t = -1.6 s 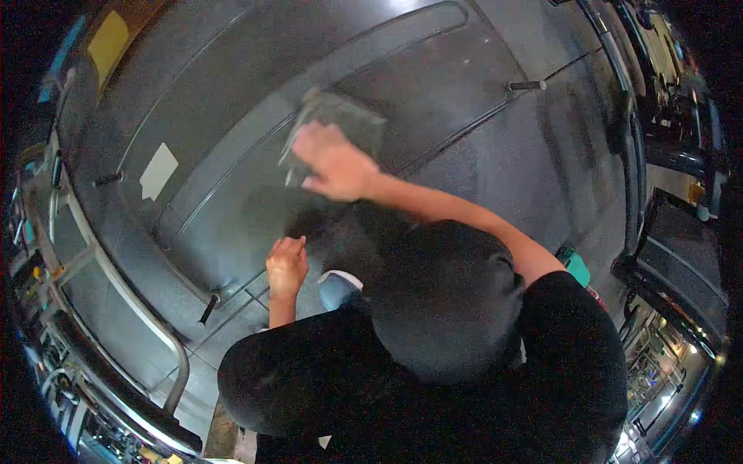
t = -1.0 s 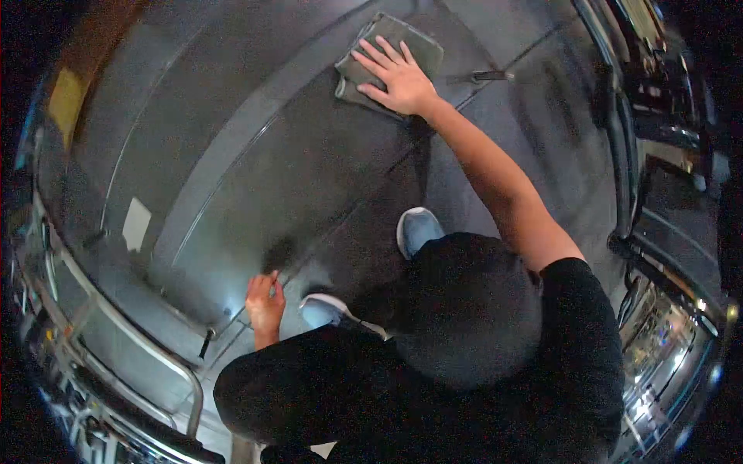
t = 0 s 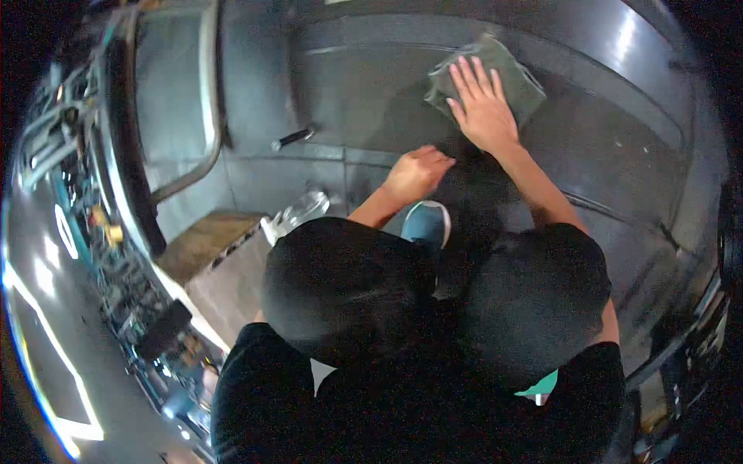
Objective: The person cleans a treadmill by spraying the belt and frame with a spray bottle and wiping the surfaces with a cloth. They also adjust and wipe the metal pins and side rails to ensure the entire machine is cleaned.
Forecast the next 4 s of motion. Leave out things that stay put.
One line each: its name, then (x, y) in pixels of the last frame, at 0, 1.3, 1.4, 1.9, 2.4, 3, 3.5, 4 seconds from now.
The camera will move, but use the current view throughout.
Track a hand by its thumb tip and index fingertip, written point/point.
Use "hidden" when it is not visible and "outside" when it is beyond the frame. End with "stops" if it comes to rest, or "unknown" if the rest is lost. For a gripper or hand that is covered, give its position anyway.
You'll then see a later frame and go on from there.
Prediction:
gray-green cleaning cloth: (485, 86) (661, 198) (648, 183) (460, 85) (323, 73) (545, 99) (651, 179) (538, 166)
left hand: (441, 173)/(453, 161) (390, 169)/(396, 160) (370, 162)/(374, 155) (378, 163)/(379, 159) (381, 170)/(380, 162) (378, 165)/(378, 164) (379, 161)/(380, 158) (455, 177)/(463, 171)
right hand: (453, 100)/(454, 66) (655, 179)/(671, 173) (632, 169)/(650, 157) (437, 110)/(428, 75) (315, 105)/(297, 82) (521, 123)/(512, 89) (642, 174)/(657, 165) (508, 196)/(511, 169)

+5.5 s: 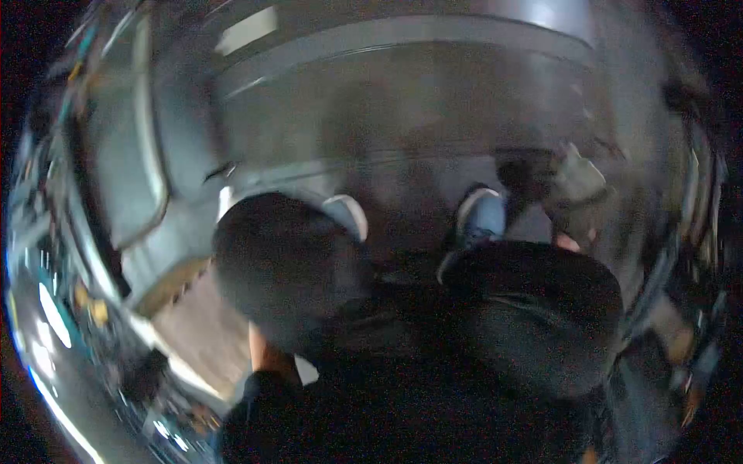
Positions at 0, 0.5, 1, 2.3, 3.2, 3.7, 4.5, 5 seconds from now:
gray-green cleaning cloth: (577, 191) (588, 215) (595, 222) (616, 149) (600, 153) (619, 145) (622, 146) (598, 145)
clear spray bottle with white trigger: (226, 200) (574, 140) (595, 163) (629, 171) stops
left hand: (236, 214)/(227, 205) (565, 133)/(558, 122) (597, 164)/(584, 152) (512, 174)/(547, 153) (487, 145)/(513, 144) stops
right hand: (589, 195)/(593, 179) (602, 237)/(606, 221) (613, 244)/(615, 225) (608, 146)/(617, 148) (606, 159)/(607, 152) (608, 158)/(613, 148) (613, 157)/(619, 146) (605, 151)/(604, 137)

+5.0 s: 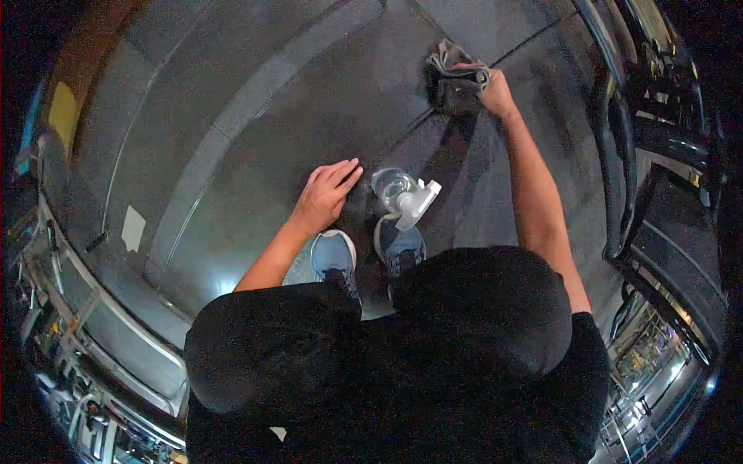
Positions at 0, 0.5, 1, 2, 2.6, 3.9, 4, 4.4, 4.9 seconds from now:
gray-green cleaning cloth: (457, 77) (476, 73) (457, 80) (503, 88) (398, 127) (528, 102) (470, 74) (430, 52) (403, 5)
right hand: (469, 76)/(457, 64) (467, 75)/(477, 73) (452, 82)/(467, 77) (507, 97)/(512, 79) (380, 157)/(379, 132) (525, 109)/(510, 115) (486, 90)/(484, 94) (447, 70)/(428, 53) (394, 16)/outside

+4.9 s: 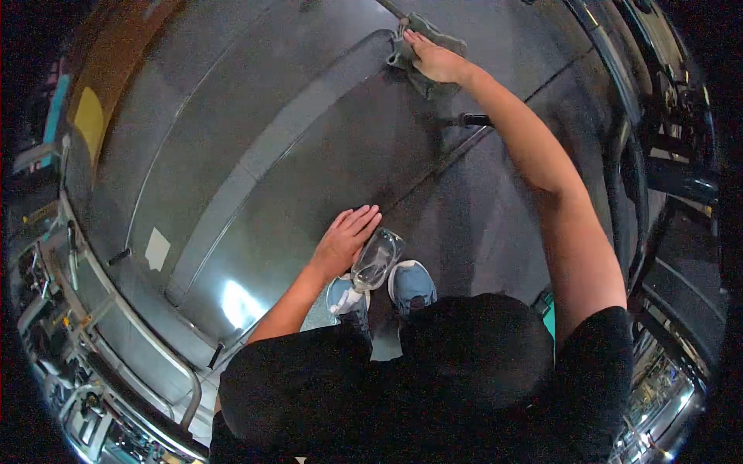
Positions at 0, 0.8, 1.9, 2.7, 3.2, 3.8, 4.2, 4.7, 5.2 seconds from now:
gray-green cleaning cloth: (424, 49) (484, 98) (433, 108) (381, 139) (396, 98) (387, 106) (439, 98) (391, 170) (416, 149)
left hand: (362, 242)/(380, 215) (362, 241)/(383, 217) (363, 240)/(382, 216) (360, 240)/(383, 217) (360, 239)/(385, 215) (361, 240)/(383, 217) (360, 237)/(383, 213) (359, 252)/(369, 229) (350, 301)/(335, 277)
right hand: (415, 60)/(402, 33) (505, 129)/(482, 109) (422, 111)/(434, 82) (369, 161)/(359, 127) (367, 103)/(391, 71) (374, 111)/(381, 80) (435, 98)/(446, 73) (403, 192)/(380, 161) (418, 164)/(411, 132)

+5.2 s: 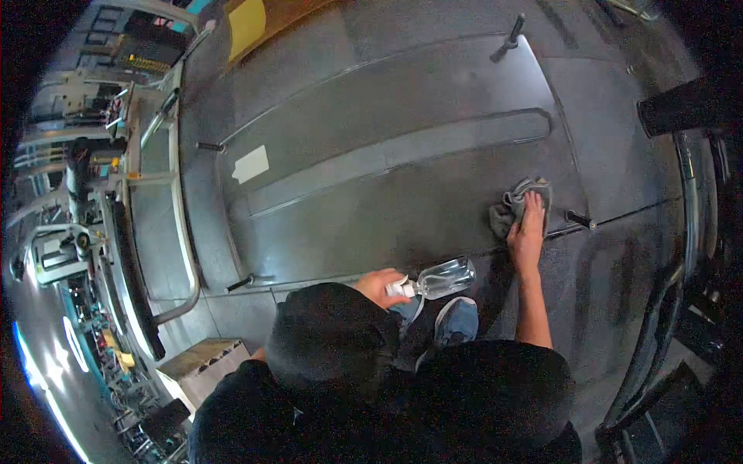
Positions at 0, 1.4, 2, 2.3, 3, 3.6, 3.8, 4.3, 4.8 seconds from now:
gray-green cleaning cloth: (522, 209) hidden hidden hidden hidden (81, 149) (105, 131) (250, 117) (270, 133)
clear spray bottle with white trigger: (437, 280) hidden hidden hidden hidden hidden outside (400, 28) (412, 51)

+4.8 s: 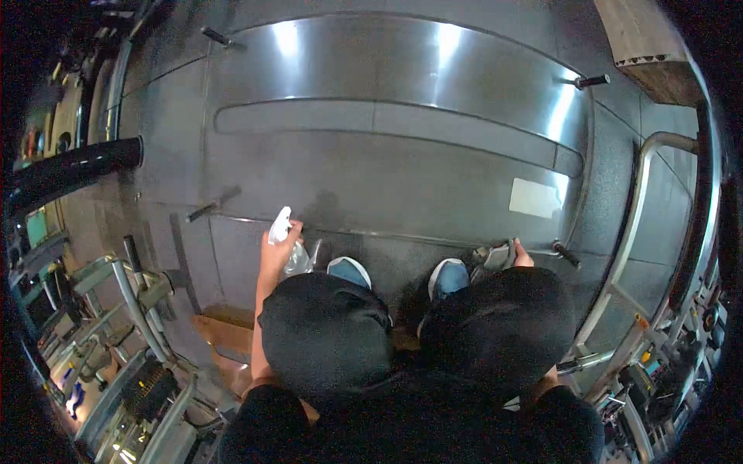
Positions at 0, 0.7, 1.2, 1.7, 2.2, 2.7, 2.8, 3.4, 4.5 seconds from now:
gray-green cleaning cloth: (493, 259) (516, 206) (512, 213) (495, 203) (495, 210) (505, 209) (512, 208) (526, 235) (487, 115)
clear spray bottle with white trigger: (291, 247) (290, 187) (273, 208) (274, 199) (313, 204) (349, 206) (360, 203) (422, 197) (291, 206)
left hand: (297, 226)/(299, 226) (286, 163)/(285, 160) (244, 184)/(244, 188) (248, 173)/(246, 174) (303, 172)/(298, 171) (358, 176)/(347, 167) (378, 179)/(370, 169) (460, 183)/(453, 168) (277, 200)/(267, 190)
right hand: (509, 247)/(513, 241) (532, 171)/(533, 182) (521, 206)/(531, 199) (506, 189)/(520, 180) (511, 216)/(520, 208) (519, 210)/(531, 207) (526, 213)/(535, 209) (535, 243)/(540, 236) (499, 135)/(510, 116)

